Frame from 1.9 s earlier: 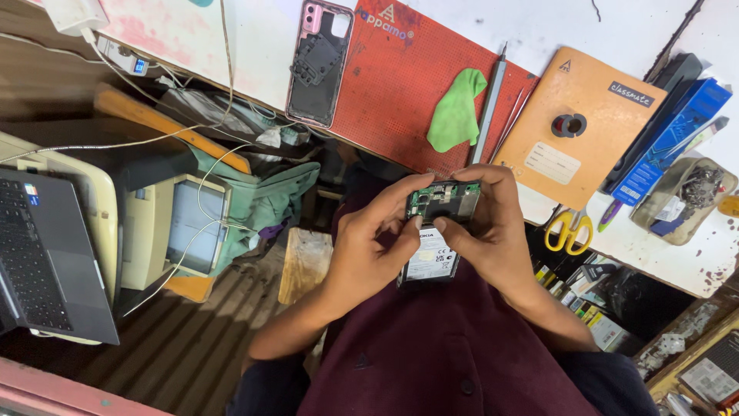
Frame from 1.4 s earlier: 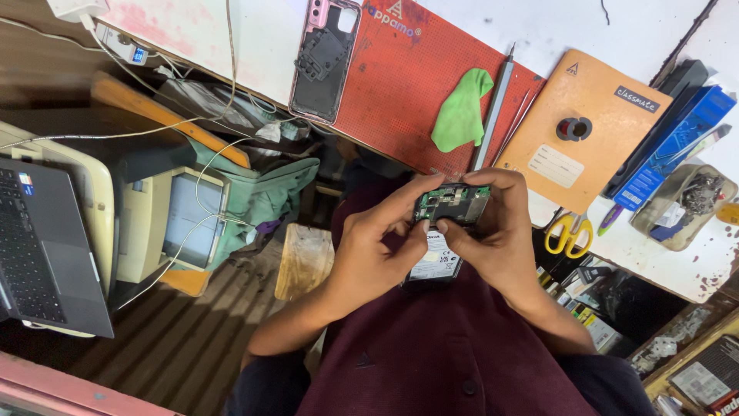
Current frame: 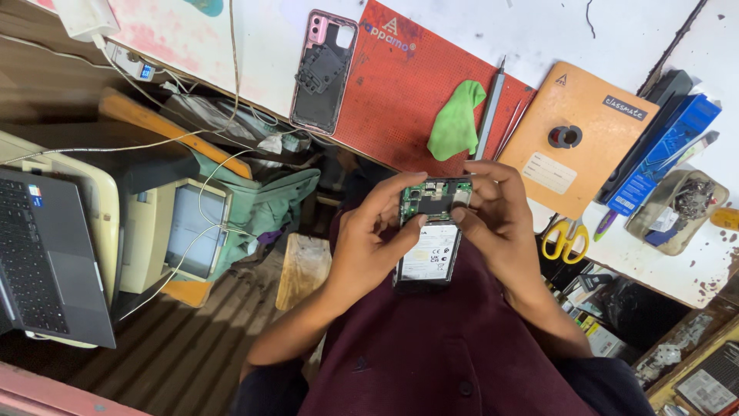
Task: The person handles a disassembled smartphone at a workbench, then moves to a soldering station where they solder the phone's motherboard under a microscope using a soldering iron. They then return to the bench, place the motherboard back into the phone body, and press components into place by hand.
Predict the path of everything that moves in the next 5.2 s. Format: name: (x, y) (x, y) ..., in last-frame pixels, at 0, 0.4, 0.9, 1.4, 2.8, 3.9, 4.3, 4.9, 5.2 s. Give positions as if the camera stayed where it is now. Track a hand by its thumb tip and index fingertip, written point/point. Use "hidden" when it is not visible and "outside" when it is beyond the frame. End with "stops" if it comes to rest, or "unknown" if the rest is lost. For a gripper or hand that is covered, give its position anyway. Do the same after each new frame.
opened smartphone with green motherboard and battery: (431, 232) (408, 192) (383, 104) (386, 85) (378, 91) stops
white charging cable: (237, 69) (237, 69) (237, 69) (237, 69) (219, 41) (305, 178) (255, 83) (245, 52) (240, 37)
left hand: (423, 222)/(418, 173) (395, 170)/(383, 123) (383, 69)/(371, 21) (391, 53)/(350, 9) outside (326, 195)/(315, 149) (264, 83)/(275, 58) outside (352, 71)/(356, 54)
right hand: (457, 213)/(470, 168) (465, 181)/(444, 158) (431, 178)/(440, 145) (423, 164)/(425, 133) outside (327, 185)/(324, 175) (423, 143)/(423, 131) (403, 123)/(407, 117) (399, 102)/(405, 91)

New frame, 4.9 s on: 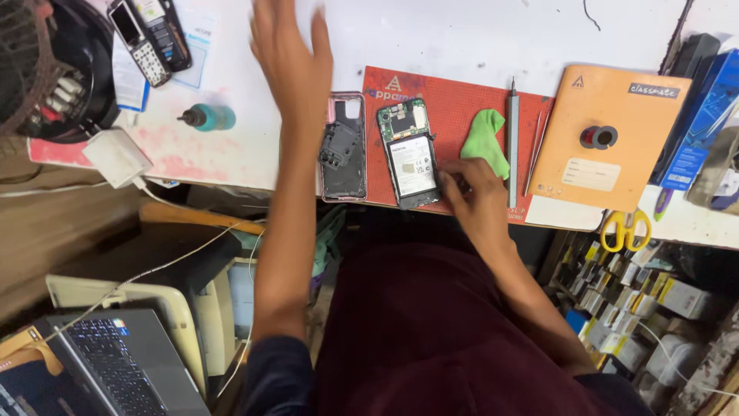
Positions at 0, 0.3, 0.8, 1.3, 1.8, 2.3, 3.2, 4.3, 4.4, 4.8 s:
white charging cable: (289, 168) (279, 155) hidden hidden hidden hidden hidden hidden hidden hidden
left hand: (322, 5)/outside (386, 148)/(387, 133) (412, 153)/(415, 136) (418, 150)/(421, 141) (421, 149)/(420, 135) (419, 146)/(420, 137) (416, 140)/(416, 132) stops
right hand: (443, 175)/(446, 168) (433, 156)/(437, 145) (430, 146)/(438, 144) (437, 151)/(441, 150) (440, 159)/(446, 145) (438, 154)/(444, 145) (435, 146)/(438, 137) (438, 140)/(439, 131) (438, 140)/(439, 131) (442, 136)/(444, 127)

